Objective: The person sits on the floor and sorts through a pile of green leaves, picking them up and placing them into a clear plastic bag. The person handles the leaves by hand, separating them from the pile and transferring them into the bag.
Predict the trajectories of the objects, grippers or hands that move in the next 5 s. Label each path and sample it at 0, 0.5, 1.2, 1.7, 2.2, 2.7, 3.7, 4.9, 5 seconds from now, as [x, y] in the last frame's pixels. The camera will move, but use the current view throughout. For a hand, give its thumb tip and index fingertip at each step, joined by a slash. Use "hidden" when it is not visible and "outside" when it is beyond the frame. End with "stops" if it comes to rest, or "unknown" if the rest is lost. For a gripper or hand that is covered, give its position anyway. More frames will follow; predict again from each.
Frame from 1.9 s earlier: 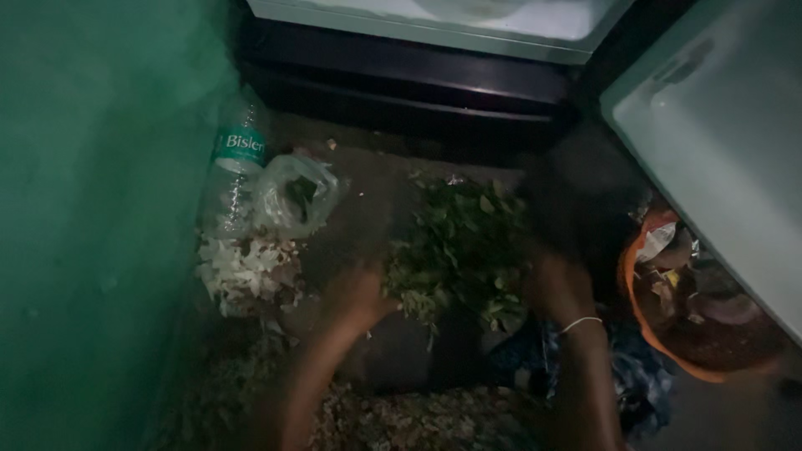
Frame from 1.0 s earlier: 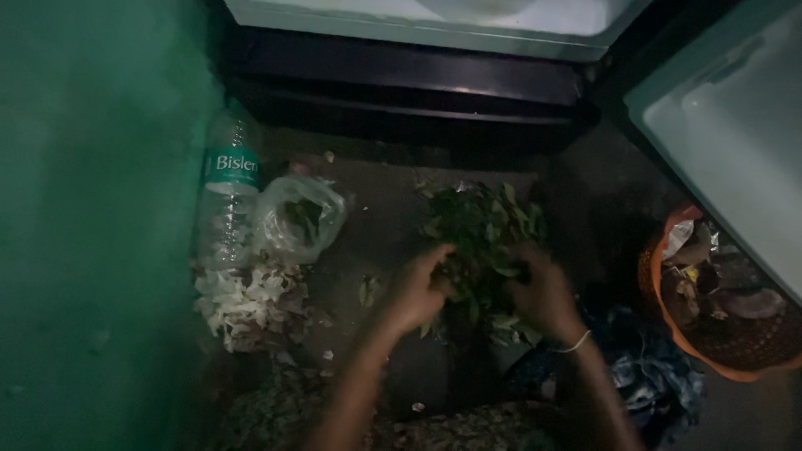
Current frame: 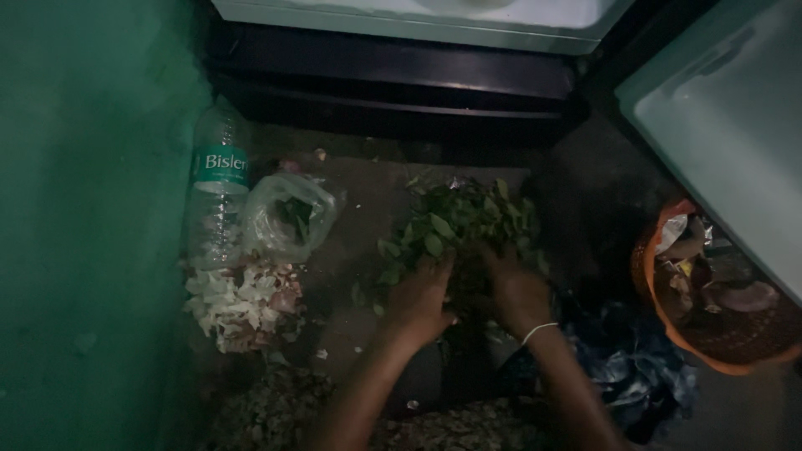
pile of green leaves: [464, 244] [462, 243] [461, 247] [459, 252] [459, 257] [468, 261] [476, 259] [477, 256] [470, 254]
left hand: [452, 318]/[449, 248] [456, 260]/[447, 241] [421, 262]/[445, 260] [418, 251]/[450, 239] [368, 227]/[385, 241] [268, 198]/[288, 177] [458, 298]/[464, 262] [405, 250]/[395, 226] [405, 250]/[397, 224]
right hand: [480, 305]/[484, 245] [497, 279]/[490, 250] [483, 281]/[472, 261] [494, 264]/[496, 249] [479, 270]/[473, 259] [523, 256]/[525, 245] [607, 242]/[606, 234] [427, 326]/[407, 291] [441, 320]/[412, 291]

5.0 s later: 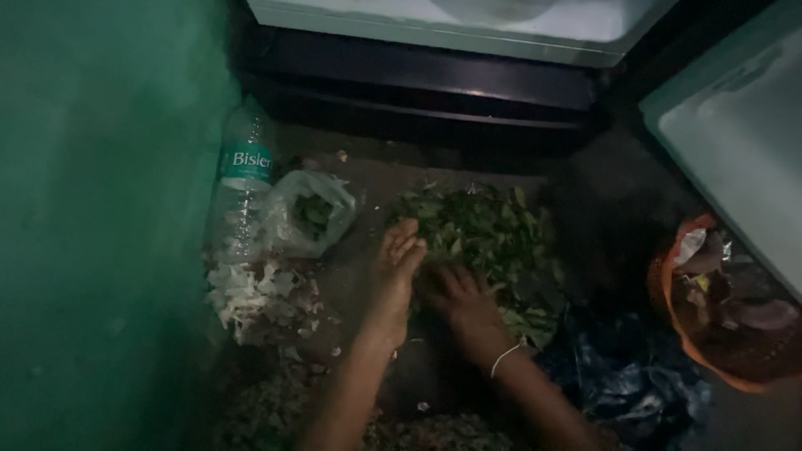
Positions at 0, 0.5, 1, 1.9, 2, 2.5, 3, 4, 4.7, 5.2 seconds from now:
pile of green leaves: [482, 253] [475, 250] [483, 242] [470, 249] [466, 246] [472, 242] [467, 244] [476, 250] [476, 250] [483, 258]
left hand: [420, 246]/[412, 222] [422, 240]/[423, 226] [434, 272]/[458, 272] [411, 240]/[425, 239] [411, 238]/[428, 238] [422, 242]/[440, 245] [412, 244]/[431, 250] [278, 218]/[298, 223] [362, 188]/[357, 174] [415, 278]/[386, 252]
right hand: [451, 318]/[424, 288] [468, 293]/[453, 275] [467, 321]/[454, 286] [453, 337]/[459, 334] [465, 304]/[464, 292] [446, 301]/[446, 296] [448, 304]/[444, 304] [449, 341]/[455, 341] [461, 333]/[458, 330] [435, 364]/[419, 345]

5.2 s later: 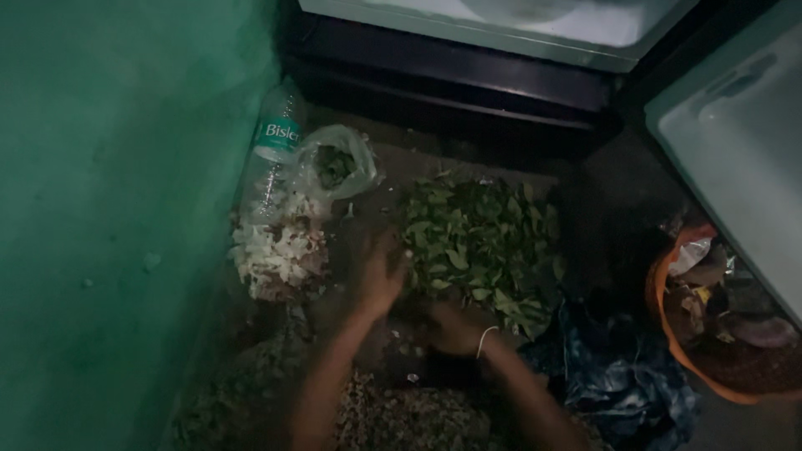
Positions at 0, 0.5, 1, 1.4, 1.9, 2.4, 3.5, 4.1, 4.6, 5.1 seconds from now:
pile of green leaves: [476, 244] [476, 228] [476, 232] [475, 219] [476, 216] [467, 214] [461, 207] [453, 208] [454, 206] [459, 213]
left hand: [407, 253]/[384, 226] [473, 229]/[423, 199] [538, 342]/[547, 307] [467, 329]/[481, 299] [458, 318]/[478, 278] [453, 249]/[433, 194] [472, 246]/[466, 217] [461, 247]/[465, 231] [475, 252]/[464, 254] [478, 286]/[473, 287]
right hand: [416, 335]/[404, 317] [511, 246]/[511, 235] [575, 233]/[574, 228] [600, 227]/[595, 223] [594, 226]/[592, 219] [529, 245]/[556, 211] [501, 245]/[500, 232] [494, 242]/[495, 240] [497, 240]/[495, 236] [538, 230]/[537, 228]

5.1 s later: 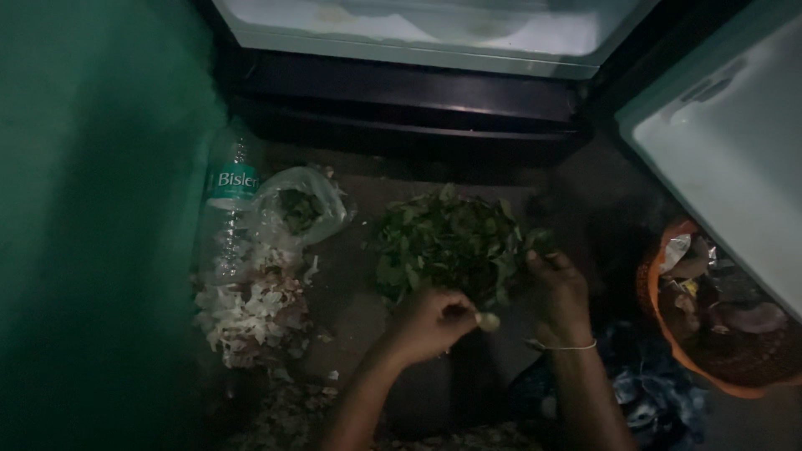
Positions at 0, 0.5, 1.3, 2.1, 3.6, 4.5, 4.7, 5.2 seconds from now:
left hand: [479, 323]/[473, 322] [423, 266]/[452, 268] [405, 261]/[429, 248] [408, 270]/[438, 260] [450, 277]/[452, 273] [254, 215]/[269, 200] [274, 187]/[295, 176] [472, 271]/[480, 235]
right hand: [531, 253]/[529, 251] [465, 285]/[465, 270] [441, 306]/[447, 271] [446, 325]/[442, 299] [474, 285]/[469, 272] [519, 268]/[516, 261] [555, 263]/[553, 254] [617, 253]/[615, 244]

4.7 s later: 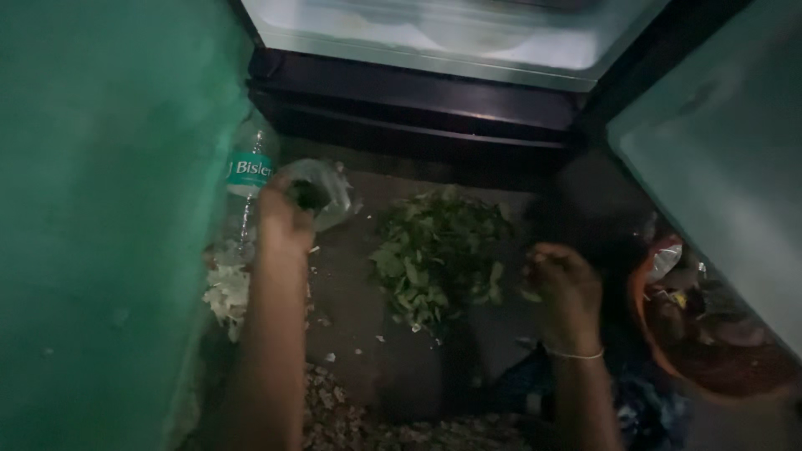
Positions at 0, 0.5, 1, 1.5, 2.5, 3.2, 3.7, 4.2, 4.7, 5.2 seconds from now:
pile of green leaves: [437, 254] [439, 248] [453, 255] [427, 238] [421, 234] [425, 234] [425, 234] [426, 239] [414, 245] [414, 245]
left hand: [281, 173]/[302, 165] [464, 267]/[474, 233] [437, 257]/[429, 238] [408, 252]/[420, 249] [418, 254]/[428, 244] [426, 253]/[422, 240] [424, 255]/[423, 242] [403, 245]/[414, 235] [460, 269]/[478, 256] [272, 221]/[253, 209]
right hand: [540, 259]/[539, 250] [599, 252]/[597, 244] [579, 248]/[579, 242] [461, 266]/[468, 249] [459, 281]/[463, 246] [457, 275]/[459, 271] [457, 281]/[454, 276] [449, 311]/[448, 311] [487, 266]/[468, 267] [490, 263]/[463, 268]

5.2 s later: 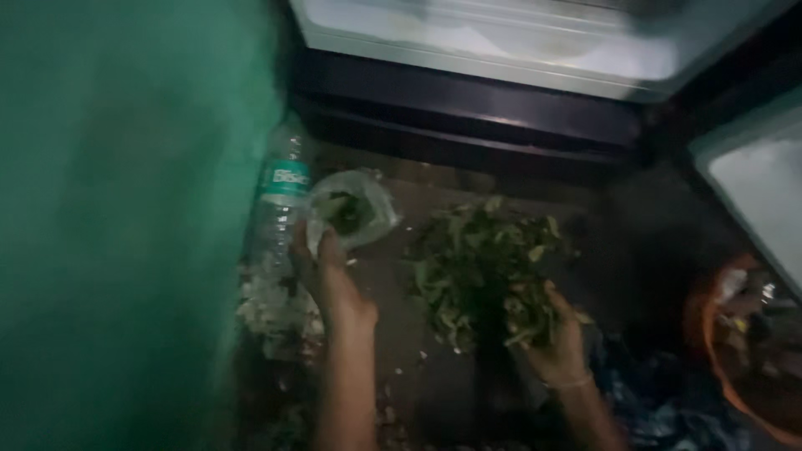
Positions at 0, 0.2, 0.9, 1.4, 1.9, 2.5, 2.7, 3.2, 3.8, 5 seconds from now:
clear plastic bag: [350, 210] [360, 210] [370, 196] [365, 200] stops
left hand: [329, 237]/[305, 222] [332, 226]/[351, 211] [316, 229]/[344, 220] [331, 225]/[329, 208] [415, 235]/[400, 210] [443, 251]/[441, 235] [448, 255]/[451, 241] [440, 252]/[449, 245] [466, 270]/[490, 273] [379, 242]/[393, 261]
right hand: [550, 284]/[519, 288] [532, 275]/[509, 280] [341, 204]/[345, 197] [430, 216]/[427, 199] [487, 343]/[505, 284] [518, 310]/[515, 281] [544, 294]/[546, 266] [513, 325]/[499, 276] [501, 311]/[494, 293] [460, 341]/[430, 305]

